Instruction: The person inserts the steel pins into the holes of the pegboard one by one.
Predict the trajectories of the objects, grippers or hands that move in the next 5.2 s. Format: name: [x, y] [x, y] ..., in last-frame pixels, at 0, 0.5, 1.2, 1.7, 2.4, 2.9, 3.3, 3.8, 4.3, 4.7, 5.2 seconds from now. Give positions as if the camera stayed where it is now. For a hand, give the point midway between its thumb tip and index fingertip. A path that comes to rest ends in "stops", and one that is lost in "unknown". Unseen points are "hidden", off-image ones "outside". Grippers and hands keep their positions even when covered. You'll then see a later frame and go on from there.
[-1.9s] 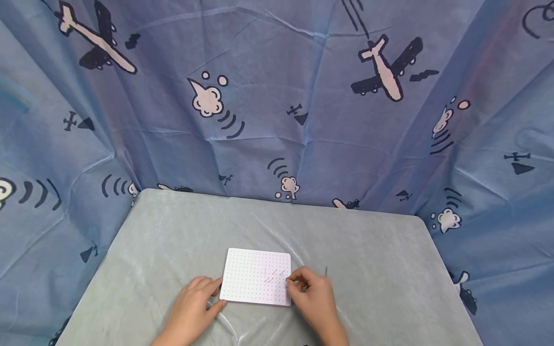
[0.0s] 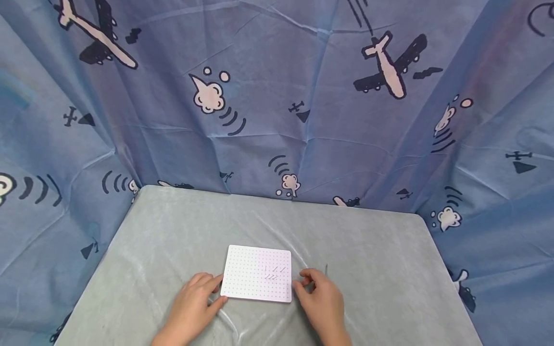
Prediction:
thin steel pin: hidden hidden hidden [328, 278] [326, 271] [302, 272] [282, 277] [278, 277] stops
right hand: [306, 278] [337, 278] [339, 283] [340, 285] [336, 275] [312, 274] [294, 280] [291, 280] [289, 281] [290, 281] [328, 273]

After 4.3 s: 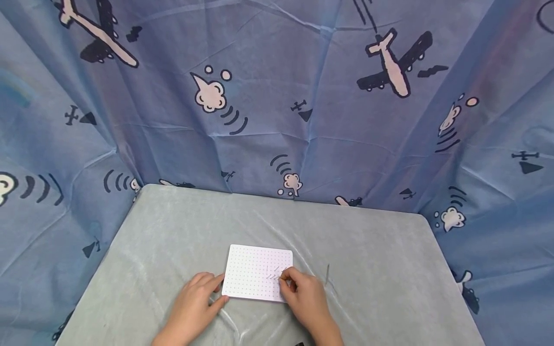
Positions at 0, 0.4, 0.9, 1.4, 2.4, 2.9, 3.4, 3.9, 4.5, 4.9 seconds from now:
thin steel pin: hidden hidden hidden hidden [328, 271] [329, 273] [328, 272] [326, 271] [296, 277] [285, 278]
right hand: [291, 281] [291, 281] [330, 273] [337, 273] [341, 280] [343, 281] [344, 279] [338, 273] [309, 278] [298, 280]

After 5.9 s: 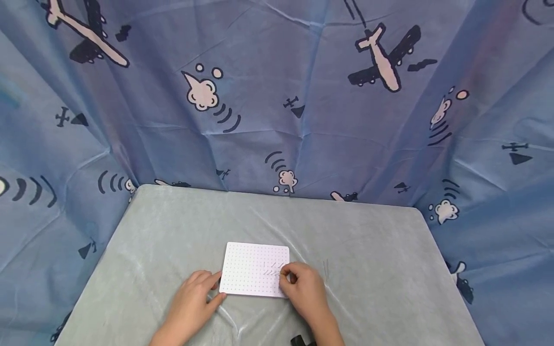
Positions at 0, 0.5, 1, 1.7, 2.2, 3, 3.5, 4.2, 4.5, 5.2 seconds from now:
thin steel pin: hidden hidden hidden [326, 266] [325, 266] [316, 268] [294, 272] [285, 274] stops
right hand: [293, 277] [329, 260] [338, 265] [336, 268] [338, 273] [329, 269] [306, 275] [297, 278] [295, 278] [306, 271]

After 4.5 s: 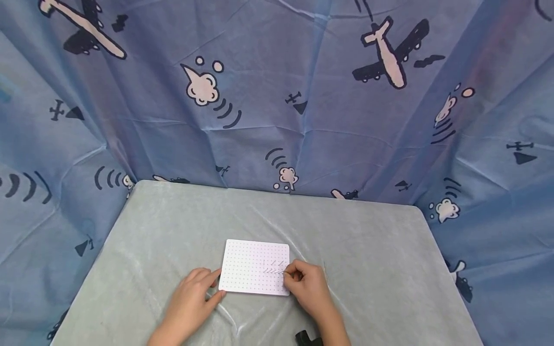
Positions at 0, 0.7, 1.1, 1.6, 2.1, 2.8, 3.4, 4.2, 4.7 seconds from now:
thin steel pin: hidden hidden hidden hidden [326, 266] [323, 268] [309, 269] [291, 274] [288, 274]
right hand: [296, 276] [306, 270] [332, 264] [335, 268] [336, 270] [335, 274] [322, 271] [305, 277] [302, 276]

